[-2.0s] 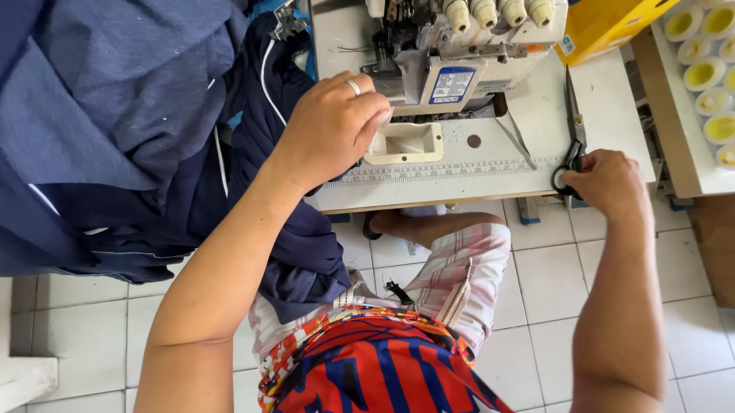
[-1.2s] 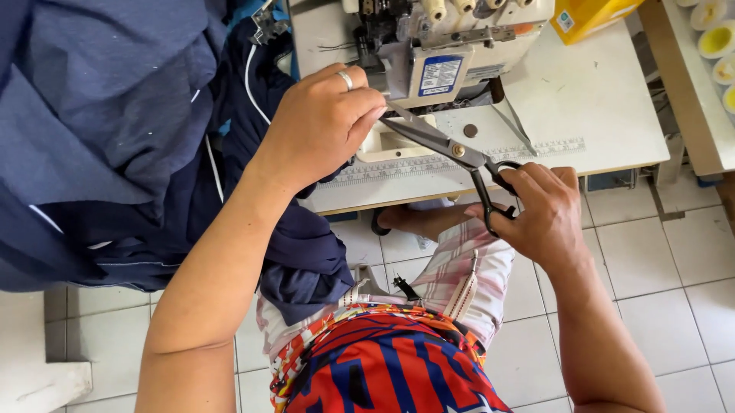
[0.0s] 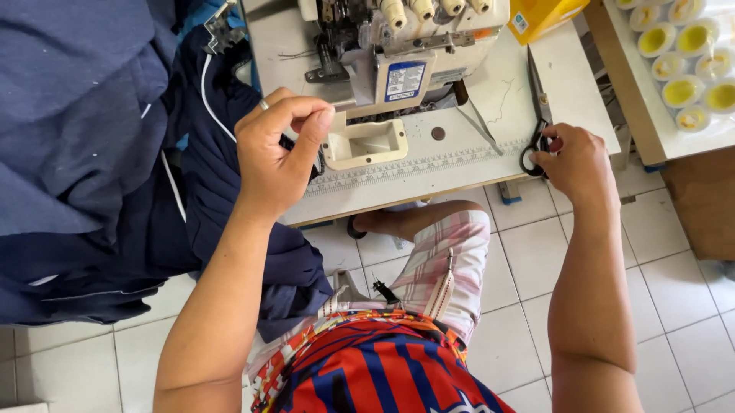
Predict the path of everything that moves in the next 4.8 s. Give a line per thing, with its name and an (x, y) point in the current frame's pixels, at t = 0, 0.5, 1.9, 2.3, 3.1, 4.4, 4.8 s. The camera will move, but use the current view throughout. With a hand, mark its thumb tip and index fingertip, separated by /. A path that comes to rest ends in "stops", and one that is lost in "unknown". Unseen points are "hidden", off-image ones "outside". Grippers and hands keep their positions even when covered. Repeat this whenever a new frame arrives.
black-handled scissors: (542, 117) (540, 99) (538, 108) stops
metal tweezers: (482, 127) (482, 127) (400, 154) (373, 132) (368, 125) (335, 158) (336, 158)
left hand: (327, 111)/(334, 118) (331, 112)/(338, 120) (291, 87)/(306, 79) (312, 104)/(325, 94) (312, 100)/(324, 85) (286, 116)/(297, 95) (293, 116)/(305, 94)
right hand: (536, 155)/(544, 135) (549, 134)/(545, 107) (360, 137)/(367, 123) (348, 122)/(369, 117) (348, 112)/(366, 114) (312, 141)/(330, 144) (312, 136)/(325, 143)

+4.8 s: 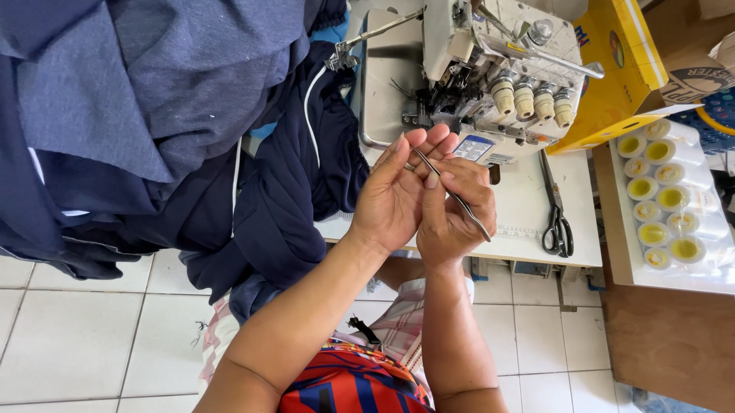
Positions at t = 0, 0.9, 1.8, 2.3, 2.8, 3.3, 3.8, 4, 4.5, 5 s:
metal tweezers: (455, 195) (434, 195) (441, 111) (451, 108) (448, 107) (442, 104) stops
left hand: (404, 145)/(424, 132) (389, 144)/(399, 153) (332, 166)/(345, 175) (384, 110)/(406, 100) (379, 99)/(427, 103) (375, 101)/(424, 104) (374, 103)/(424, 106) stops
right hand: (431, 169)/(441, 178) (410, 169)/(419, 184) (426, 107)/(420, 107) (430, 106)/(427, 107) (431, 106)/(427, 108) (429, 104)/(423, 109) (425, 104)/(418, 103) stops

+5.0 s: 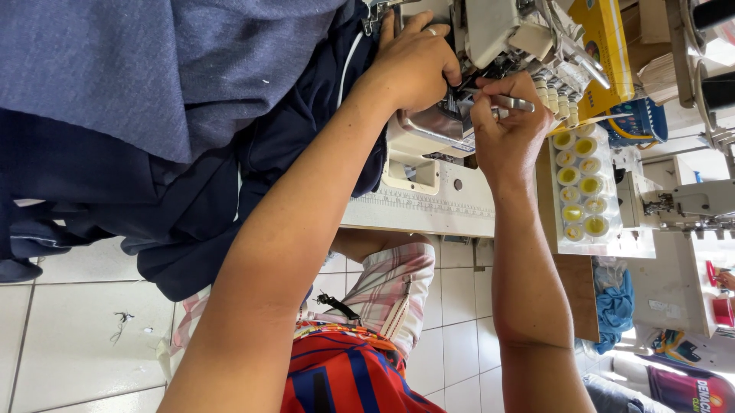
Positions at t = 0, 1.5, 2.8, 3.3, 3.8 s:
left hand: (412, 89)/(463, 89) (435, 79)/(456, 94) (443, 76)/(457, 45) (446, 74)/(457, 52) (441, 69)/(457, 52)

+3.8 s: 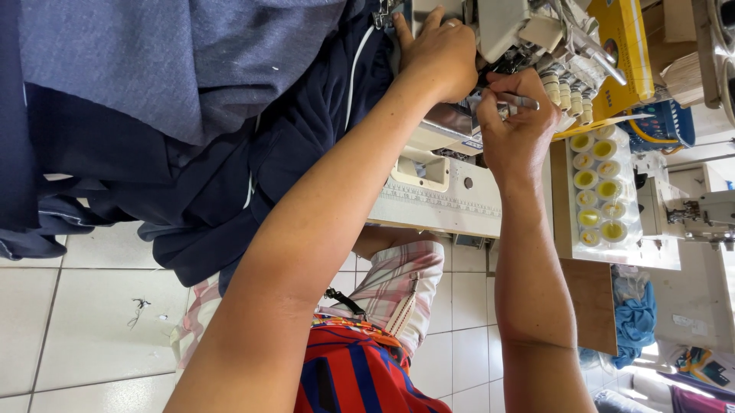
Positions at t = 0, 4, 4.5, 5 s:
metal tweezers: (511, 100) hidden (533, 131) (545, 121)
left hand: (451, 64)/(468, 48) (456, 43)/(449, 49) (458, 51)/(453, 68) (460, 56)/(452, 72)

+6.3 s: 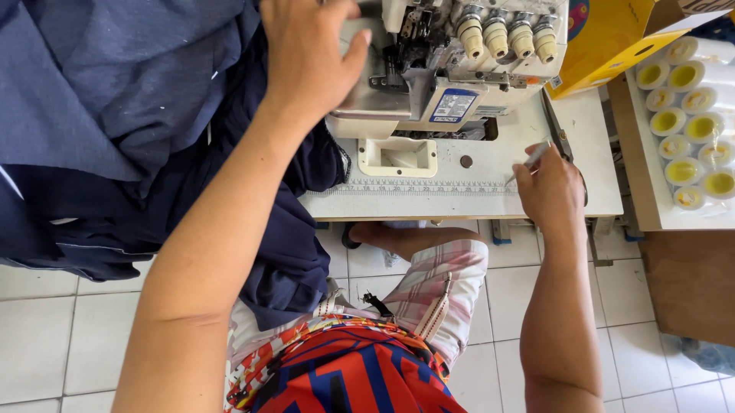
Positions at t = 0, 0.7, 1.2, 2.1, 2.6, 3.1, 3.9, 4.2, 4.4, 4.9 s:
metal tweezers: (528, 162) (533, 145) (438, 67) (437, 66) (476, 105) (517, 148) (519, 156) stops
metal presser foot arm: (300, 23) (300, 23) (300, 23) (300, 23) (300, 23) (321, 20) (359, 16) (356, 20) (355, 17) (356, 30)
left hand: (370, 28)/(355, 20) (403, 80)/(387, 56) (392, 81)/(386, 51) (392, 83)/(383, 47) (391, 75)/(378, 32) (376, 6)/(341, 43) (354, 24)/(337, 41) (357, 22)/(353, 36) (359, 22)/(356, 27) (360, 27)/(356, 33)
right hand: (519, 167)/(528, 157) (503, 140)/(528, 142) (435, 61)/(447, 64) (438, 57)/(444, 62) (472, 99)/(488, 100) (523, 145)/(533, 129) (634, 8)/(623, 18) (602, 3)/(592, 20) (576, 56)/(565, 59) (551, 47)/(537, 60)

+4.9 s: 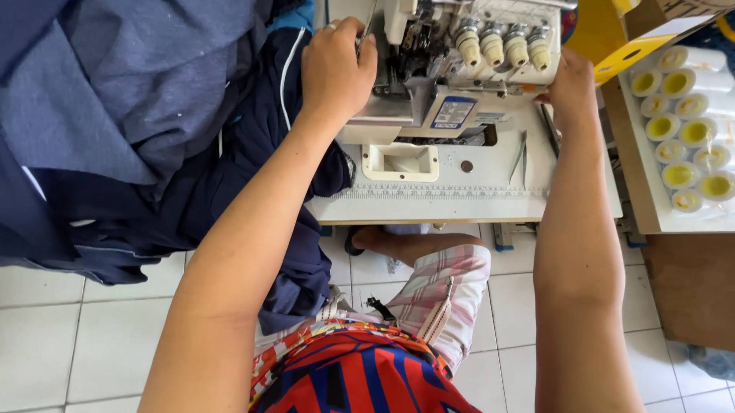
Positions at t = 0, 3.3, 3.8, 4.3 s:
navy garment with white piping: (296, 241) (296, 241) (255, 217) (250, 287)
metal presser foot arm: (363, 37) (394, 80) stops
left hand: (368, 33)/(364, 39) (284, 208)/(280, 153) (181, 196)/(193, 188) (237, 267)/(225, 253)
right hand: (550, 51)/(536, 64) (583, 254)/(517, 278) (331, 192)/(344, 167) (235, 233)/(210, 206)

